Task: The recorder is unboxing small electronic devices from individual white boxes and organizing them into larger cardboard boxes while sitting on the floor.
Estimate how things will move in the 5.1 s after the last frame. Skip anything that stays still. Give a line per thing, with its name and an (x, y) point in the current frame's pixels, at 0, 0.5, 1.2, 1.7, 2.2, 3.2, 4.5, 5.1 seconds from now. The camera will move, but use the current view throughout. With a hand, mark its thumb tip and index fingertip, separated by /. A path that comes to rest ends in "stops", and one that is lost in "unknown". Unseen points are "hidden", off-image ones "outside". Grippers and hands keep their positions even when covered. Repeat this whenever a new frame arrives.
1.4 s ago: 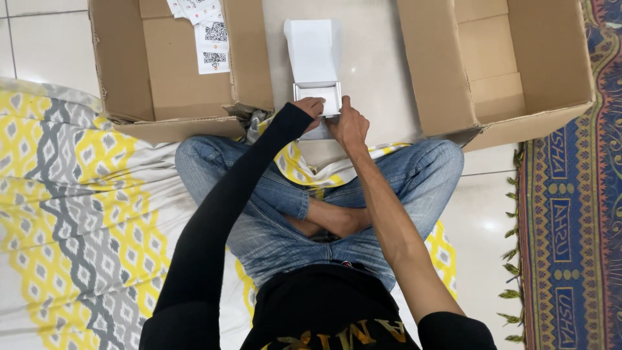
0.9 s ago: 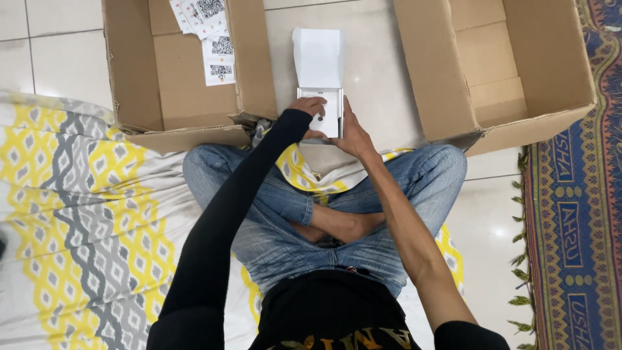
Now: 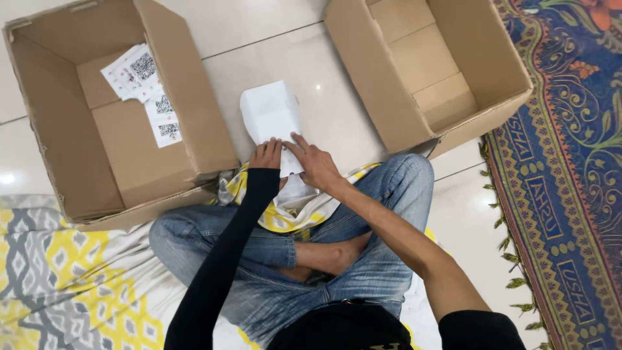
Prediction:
empty brown cardboard box: (428, 68) (449, 67) outside outside outside outside hidden hidden
cardboard box full of bagged devices: hidden outside outside outside outside outside (425, 70) (425, 70)
bagged device with white QR code face: hidden hidden hidden hidden outside outside (318, 236) (287, 181)
left hand: (283, 176)/(278, 138) (284, 179)/(279, 140) (285, 183)/(275, 145) (291, 179)/(280, 134) outside (383, 101)/(386, 65) (335, 259)/(297, 221) (292, 214)/(267, 173)
right hand: (301, 175)/(286, 139) (440, 139)/(450, 115) outside (234, 150)/(220, 139) outside (440, 75)/(442, 58) (332, 212)/(326, 196) (294, 177)/(298, 146)

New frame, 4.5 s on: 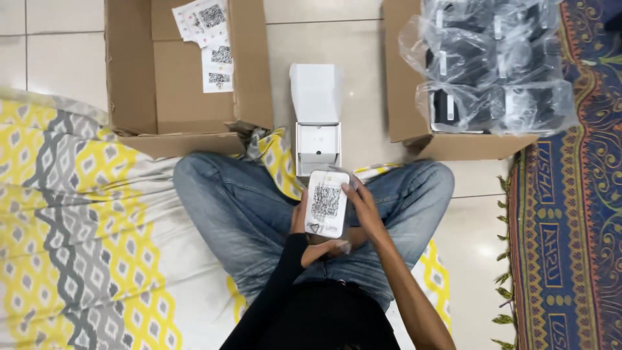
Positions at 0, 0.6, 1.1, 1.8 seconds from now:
bagged device with white QR code face: (327, 204) (311, 146) (304, 136) (298, 132)
left hand: (337, 231)/(311, 184) (306, 182)/(293, 135) (304, 174)/(297, 135) (254, 96)/(249, 84)
right hand: (345, 186)/(343, 172) (317, 145)/(329, 117) (314, 149)/(314, 124) (266, 96)/(262, 77)

